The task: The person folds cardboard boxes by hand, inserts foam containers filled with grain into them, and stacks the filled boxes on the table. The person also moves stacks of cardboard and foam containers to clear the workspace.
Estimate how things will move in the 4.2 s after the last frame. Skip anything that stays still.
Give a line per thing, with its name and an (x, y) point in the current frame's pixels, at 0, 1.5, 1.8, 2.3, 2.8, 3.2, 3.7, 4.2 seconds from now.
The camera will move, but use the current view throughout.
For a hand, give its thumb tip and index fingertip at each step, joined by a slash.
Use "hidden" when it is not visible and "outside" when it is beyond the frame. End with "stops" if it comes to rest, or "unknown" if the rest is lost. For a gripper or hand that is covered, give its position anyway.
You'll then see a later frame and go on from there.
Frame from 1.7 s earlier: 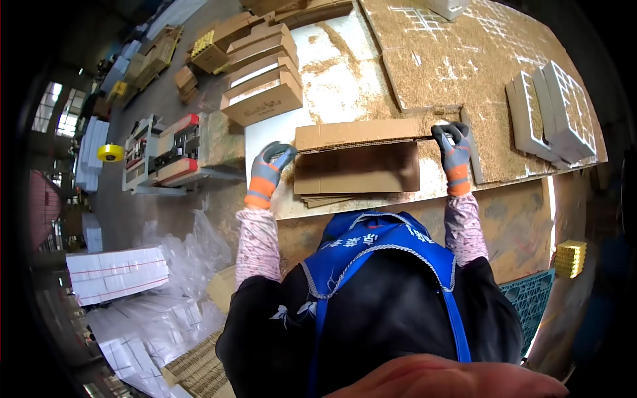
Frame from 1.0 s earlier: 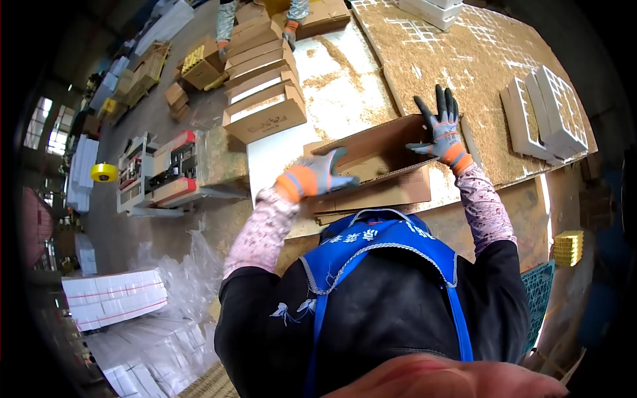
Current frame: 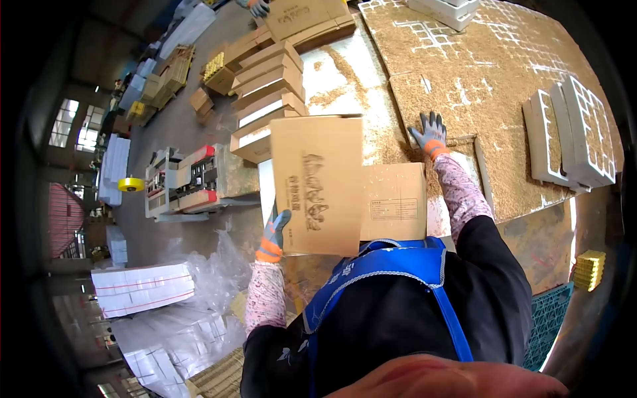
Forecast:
printed brown cardboard box: (317, 185) (333, 157) (344, 158) (365, 157) (309, 163) (270, 168) (267, 123) (283, 96)
white foam tray of grain: (416, 109) (394, 113) (401, 128) (395, 125) (316, 141) (264, 155) (270, 115) (276, 87)
left hand: (289, 214)/(291, 198) (305, 186)/(316, 179) (313, 186)/(325, 177) (339, 184)/(356, 175) unknown
right hand: (408, 131)/(418, 114) (413, 124)/(410, 108) (415, 138)/(411, 128) (392, 157)/(386, 140) (376, 177)/(372, 153) (303, 183)/(293, 186) (281, 170)/(283, 150) (320, 90)/(310, 94)

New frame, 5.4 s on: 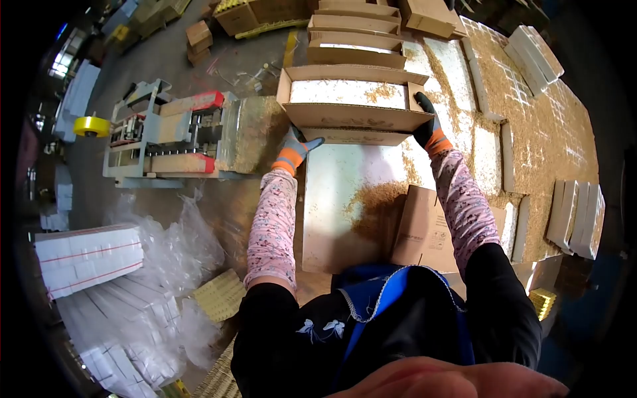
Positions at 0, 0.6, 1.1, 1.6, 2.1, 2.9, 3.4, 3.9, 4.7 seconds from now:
printed brown cardboard box: (433, 229) (433, 229) (433, 229) (454, 234) (479, 243) (478, 259) (483, 257) (484, 250) (492, 231)
white foam tray of grain: (348, 94) (358, 93) (366, 95) stops
white foam tray of grain: (527, 154) (527, 154) (527, 154) (527, 154) (527, 154) (527, 154) (527, 154) (527, 154) (501, 180)
left hand: (323, 139)/(301, 117) (290, 110)/(293, 97) (304, 171)/(309, 161) (420, 273)/(404, 253) (443, 272)/(431, 263) (481, 274)/(497, 241) (471, 284)/(495, 242) (480, 276)/(503, 242) (492, 264)/(502, 229)
right hand: (421, 100)/(413, 93) (422, 98)/(416, 94) (499, 188)/(497, 179) (497, 277)/(506, 261) (532, 260)/(539, 242) (533, 272)/(523, 255) (508, 304)/(515, 278) (512, 179)/(522, 167) (511, 190)/(507, 188)

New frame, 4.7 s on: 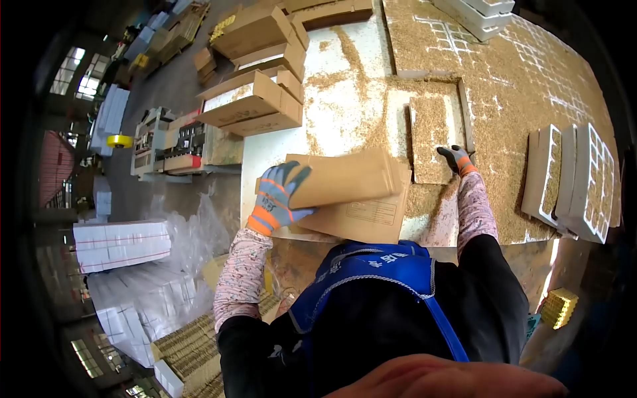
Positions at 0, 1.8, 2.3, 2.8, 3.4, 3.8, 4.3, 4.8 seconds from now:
printed brown cardboard box: (333, 179) (277, 154) (231, 145) (258, 139) stops
printed brown cardboard box: (360, 211) (360, 211) (360, 211) (360, 211) (360, 211) (360, 211) (381, 187) (404, 182)
stack of flat cardboard: (348, 224) (348, 224) (348, 224) (348, 224) (348, 224) (348, 224) (372, 209) (406, 208)
white foam tray of grain: (430, 139) (271, 151) (223, 138) (252, 138) (260, 136) (252, 138) stops
left hand: (310, 208)/(305, 168) (254, 179)/(277, 164) (236, 173)/(244, 156) (278, 148)/(273, 140) (236, 138)/(234, 143) (241, 170)/(243, 168) (324, 208)/(323, 193) (354, 212)/(334, 195)
right hand: (438, 148)/(445, 149) (268, 189)/(277, 157) (257, 179)/(247, 166) (269, 137)/(282, 124) (283, 127)/(302, 126) (375, 175)/(386, 163) (415, 234)/(427, 225) (445, 242)/(466, 219)

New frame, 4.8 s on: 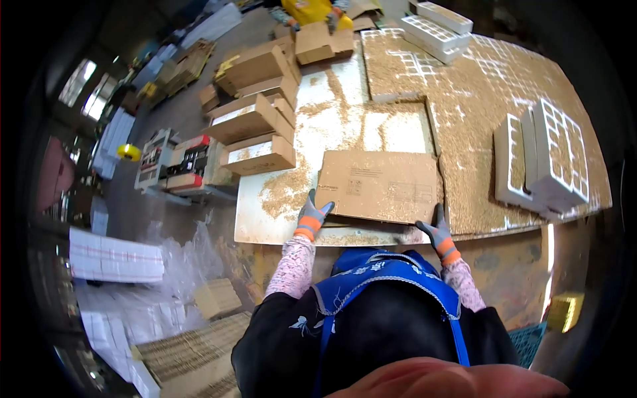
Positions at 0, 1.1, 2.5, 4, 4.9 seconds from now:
printed brown cardboard box: (380, 186) (380, 172) (376, 160) (394, 160) (398, 156)
stack of flat cardboard: (380, 201) (369, 215) stops
white foam tray of grain: (560, 151) (560, 151) (560, 151) (543, 153) (400, 100)
left hand: (333, 204)/(316, 191) (317, 159)/(315, 162) (307, 155)/(316, 145) (355, 158)/(344, 118) (365, 129)/(354, 106)
right hand: (417, 224)/(437, 205) (413, 162)/(441, 123) (438, 144)/(438, 139) (557, 184)/(547, 185) (439, 95)/(432, 85)

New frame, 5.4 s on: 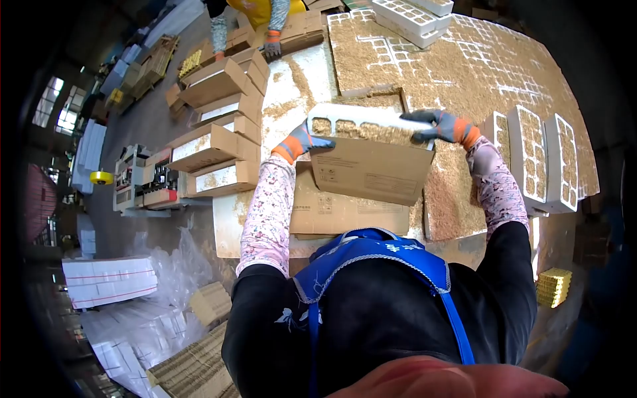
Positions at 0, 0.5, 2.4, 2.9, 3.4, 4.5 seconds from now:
printed brown cardboard box: (223, 179) (223, 179) (227, 180) (215, 192) (237, 194) (220, 194)
printed brown cardboard box: (370, 167) (365, 198) (294, 173) (245, 169) (200, 174) (206, 173)
white foam tray of grain: (216, 178) (216, 178) (231, 177) hidden hidden hidden
white foam tray of grain: (370, 125) (366, 198) (296, 172) (240, 168) (192, 174) (198, 174)
left hand: (332, 146)/(321, 116) (317, 193)/(308, 165) (205, 199)/(195, 183) (213, 192)/(204, 183) (200, 189)/(206, 185) (210, 198)/(202, 193)
right hand: (417, 138)/(404, 118) (424, 185)/(417, 174) (347, 173)/(340, 163) (291, 165)/(293, 158) (234, 159)/(237, 158) (235, 188)/(238, 165)

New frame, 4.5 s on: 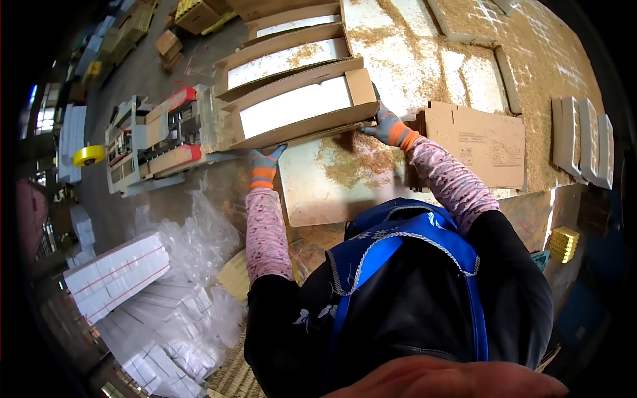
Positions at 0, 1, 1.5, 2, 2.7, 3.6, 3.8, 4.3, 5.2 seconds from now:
printed brown cardboard box: (309, 138) (322, 132) stops
printed brown cardboard box: (476, 145) (483, 151) (529, 160) (517, 156) (515, 156) (536, 158) (530, 160) (524, 163) (498, 145)
white foam tray of grain: (588, 137) (588, 137) (588, 137) (588, 137) (588, 137) (586, 135) (580, 128) (569, 133) (563, 114)
left hand: (281, 146)/(261, 140) (432, 179)/(409, 163) (483, 168)/(471, 158) (477, 149)/(461, 153) (499, 138)/(488, 109) (515, 176)/(531, 139) (516, 176)/(530, 139) (514, 177)/(532, 141) (483, 143)/(479, 132)
right hand: (359, 129)/(362, 96) (511, 176)/(523, 164) (559, 155)/(558, 152) (550, 152)/(574, 130) (558, 157)/(547, 144) (593, 158)/(599, 158) (582, 169)/(591, 167) (587, 152)/(584, 151) (588, 154)/(584, 143)

